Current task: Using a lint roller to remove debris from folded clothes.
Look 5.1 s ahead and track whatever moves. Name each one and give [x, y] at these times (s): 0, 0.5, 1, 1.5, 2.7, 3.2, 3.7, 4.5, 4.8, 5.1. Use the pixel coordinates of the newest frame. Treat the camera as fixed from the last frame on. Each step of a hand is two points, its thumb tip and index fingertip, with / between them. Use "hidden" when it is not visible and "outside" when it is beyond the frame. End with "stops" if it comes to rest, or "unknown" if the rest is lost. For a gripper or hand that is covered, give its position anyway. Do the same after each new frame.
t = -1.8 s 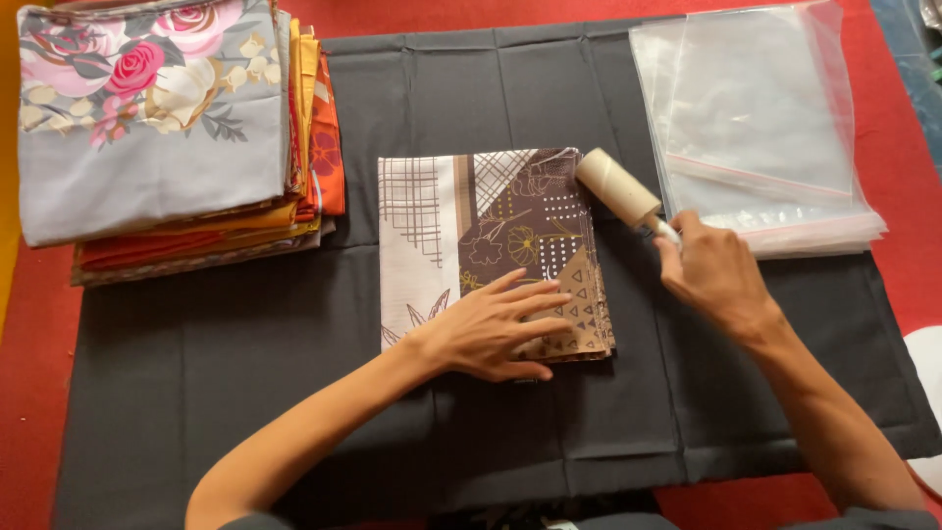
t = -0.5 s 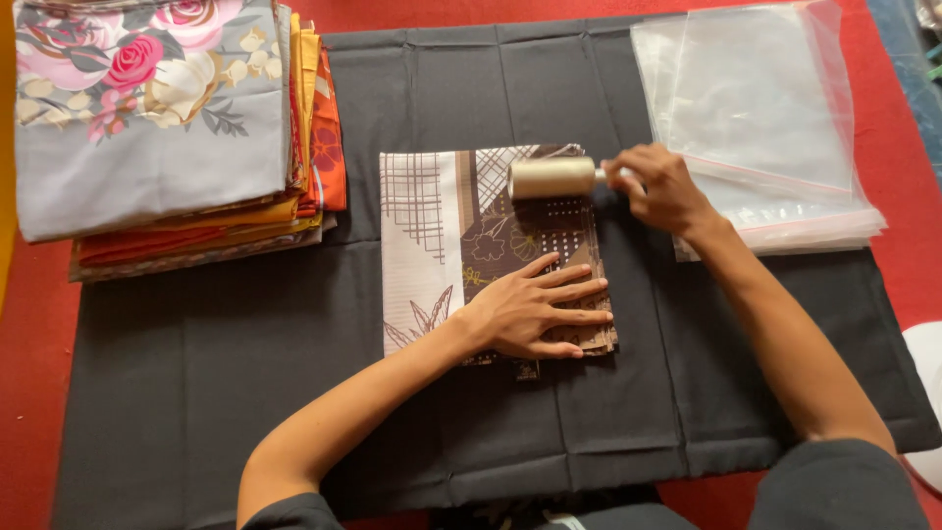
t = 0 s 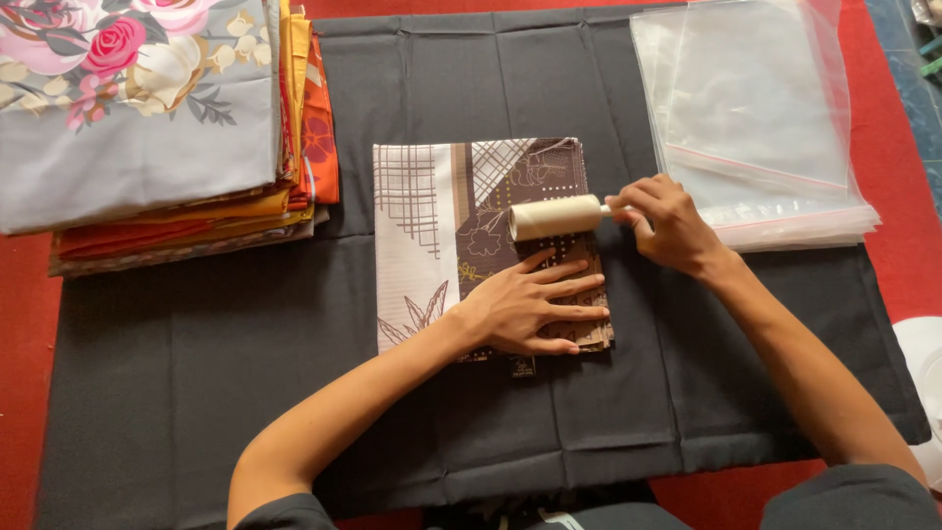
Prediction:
cream lint roller with white handle: [565, 215] [569, 163] [561, 140] [559, 146] [561, 173] [564, 203] [568, 171] [514, 186] [490, 170] [493, 152]
left hand: [574, 347]/[604, 315] [573, 348]/[602, 314] [574, 350]/[604, 315] [575, 350]/[605, 315] [575, 350]/[604, 317] [573, 348]/[602, 316] [573, 348]/[603, 316] [550, 324]/[580, 285] stops
right hand: [621, 209]/[618, 213] [620, 171]/[620, 172] [608, 146]/[608, 147] [608, 151]/[606, 155] [614, 175]/[616, 182] [622, 201]/[622, 207] [621, 176]/[622, 181] [566, 187]/[566, 185] [547, 174]/[544, 175] [555, 156]/[549, 158]

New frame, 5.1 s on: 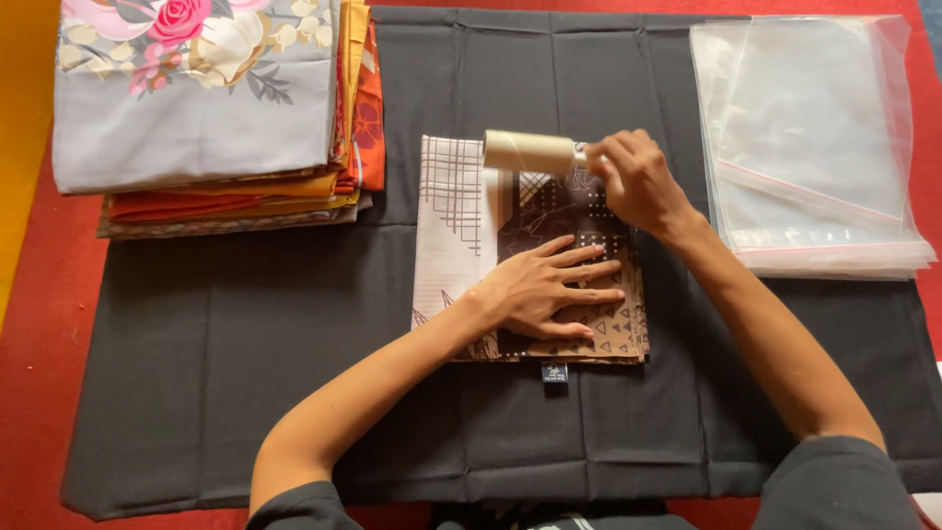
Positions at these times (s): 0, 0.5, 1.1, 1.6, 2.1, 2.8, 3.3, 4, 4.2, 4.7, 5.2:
cream lint roller with white handle: [540, 153] [533, 146] [531, 162] [532, 212] [535, 171] [535, 177] [531, 139] [531, 139] [534, 191] [532, 141] [533, 143]
right hand: [603, 163]/[597, 164] [598, 153]/[587, 157] [594, 169]/[586, 170] [596, 210]/[593, 213] [601, 175]/[591, 179] [600, 183]/[591, 183] [596, 147]/[583, 146] [593, 147]/[583, 144] [600, 196]/[591, 193] [597, 149]/[584, 147] [591, 153]/[587, 152]

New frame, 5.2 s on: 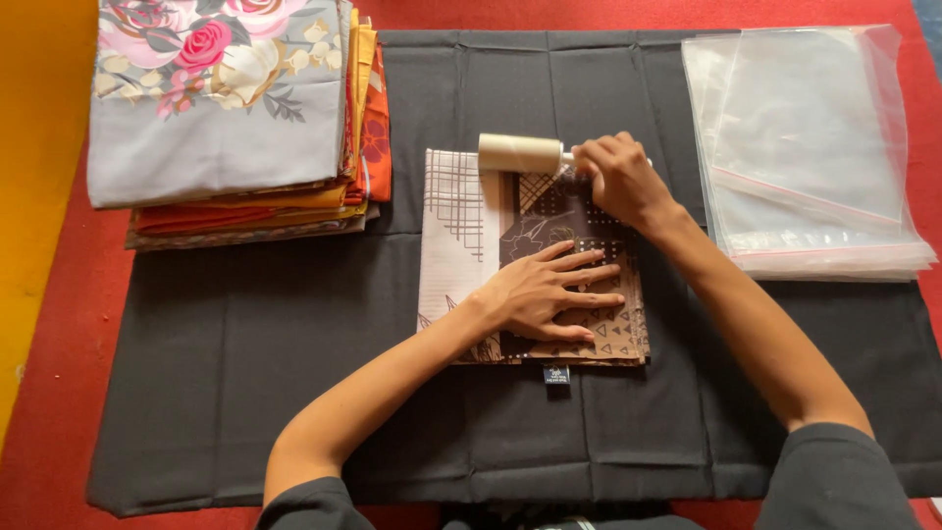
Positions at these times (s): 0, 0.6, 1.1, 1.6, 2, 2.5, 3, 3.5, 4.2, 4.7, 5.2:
cream lint roller with white handle: [531, 155] [468, 225] [472, 175] [463, 152] [461, 213] [465, 211] [457, 162] [455, 166] [454, 160] [457, 169] [476, 186]
left hand: [588, 338]/[623, 301] [531, 327]/[545, 285] [530, 332]/[557, 290] [532, 330]/[559, 289] [530, 330]/[557, 295] [531, 331]/[559, 300] [534, 332]/[560, 297] [533, 331]/[560, 298] [533, 331]/[561, 297] [532, 330]/[561, 297] [458, 201]/[422, 144]
right hand: [588, 163]/[584, 162] [530, 219]/[526, 219] [533, 179]/[529, 184] [524, 159]/[517, 156] [527, 208]/[520, 208] [533, 208]/[528, 214] [518, 167]/[515, 165] [520, 174]/[514, 176] [516, 167]/[511, 168] [516, 174]/[515, 175] [537, 191]/[529, 190]

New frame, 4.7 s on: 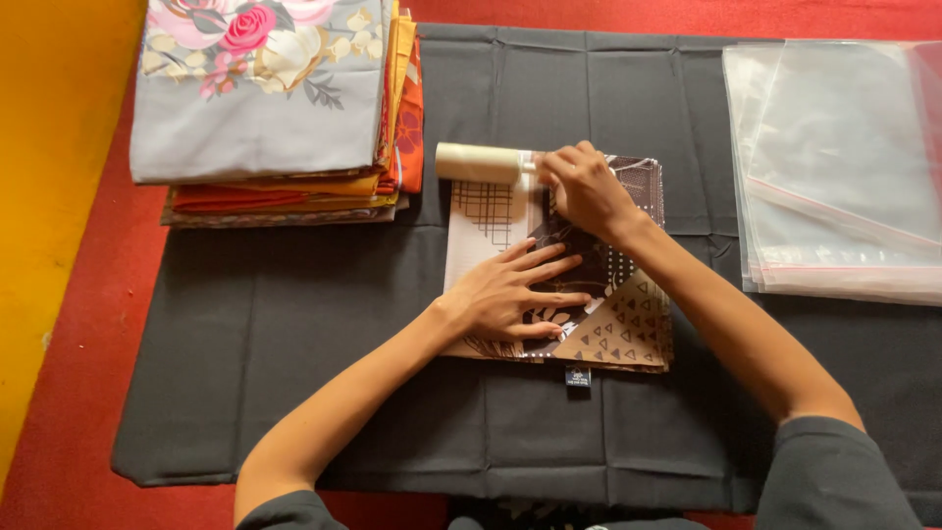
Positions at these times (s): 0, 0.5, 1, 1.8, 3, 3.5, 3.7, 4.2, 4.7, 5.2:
cream lint roller with white handle: [489, 165] [508, 183] [493, 216] [493, 238] [501, 207] [498, 216] [498, 224] [497, 210] [538, 233] [526, 234]
left hand: [558, 330]/[589, 299] [495, 196]/[462, 137] [489, 181]/[503, 172] [479, 145]/[509, 172] [484, 140]/[512, 172] [484, 142]/[511, 172] [483, 142]/[512, 170] [483, 143]/[510, 174] [499, 158]/[504, 168] [564, 153]/[579, 188]
right hand: [548, 174]/[547, 174] [569, 191]/[561, 189] [552, 218]/[538, 203] [561, 245]/[544, 236] [563, 218]/[562, 219] [565, 224]/[562, 224] [560, 236]/[556, 235] [558, 220]/[556, 218] [602, 241]/[593, 240] [588, 238]/[578, 234]

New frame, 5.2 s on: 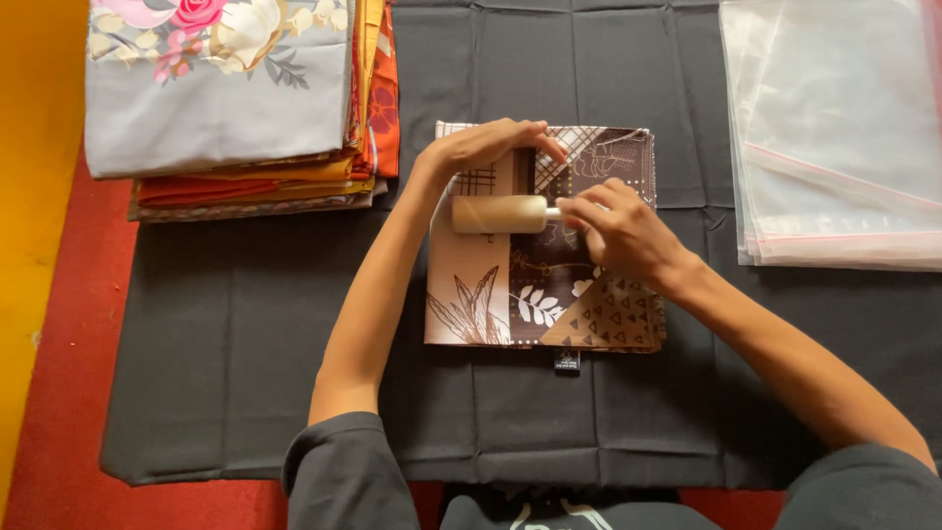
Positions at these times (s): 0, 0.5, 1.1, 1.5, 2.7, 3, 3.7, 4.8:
cream lint roller with white handle: [509, 213] [511, 222] [548, 205] [550, 262] [554, 206] [553, 238] [554, 227] [551, 251]
left hand: [543, 126]/[562, 163] [543, 135]/[570, 166] [563, 135]/[570, 160] [579, 125]/[581, 165] [589, 129]/[589, 163] stops
right hand: [575, 216]/[563, 212] [580, 227]/[562, 219] [619, 210]/[603, 204] [617, 265]/[600, 259] [616, 215]/[611, 216] [631, 243]/[615, 244] [626, 230]/[614, 232] [621, 258]/[606, 256]

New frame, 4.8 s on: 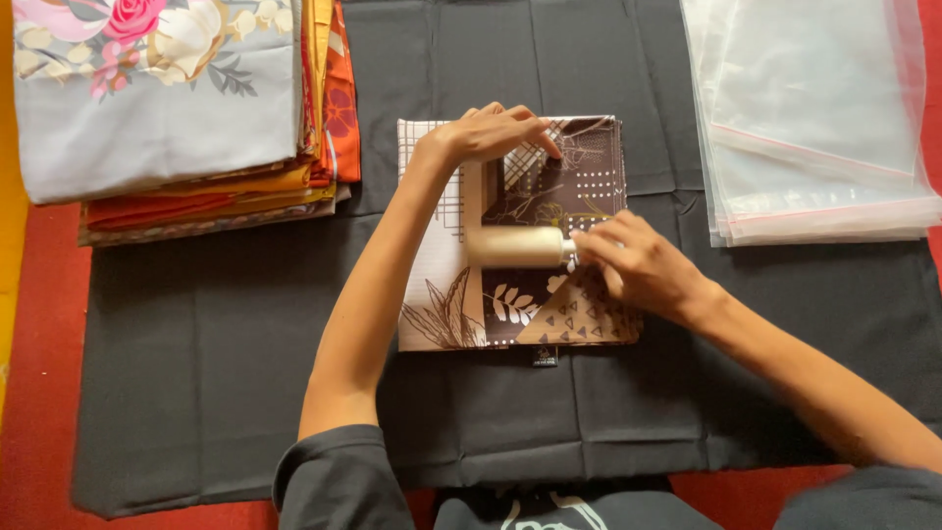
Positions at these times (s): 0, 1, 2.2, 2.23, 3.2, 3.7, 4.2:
cream lint roller with white handle: [524, 247] [529, 178] [530, 193] [528, 184] [598, 180] [594, 182] [594, 253]
left hand: [550, 122]/[557, 154] [549, 123]/[556, 152] [548, 126]/[556, 156] [548, 126]/[556, 156] [612, 119]/[602, 150] [608, 117]/[601, 149] [604, 121]/[599, 147]
right hand: [595, 250]/[580, 248] [598, 182]/[588, 182] [598, 197]/[595, 201] [596, 193]/[592, 196] [662, 189]/[659, 194] [663, 188]/[660, 193] [665, 250]/[659, 257]

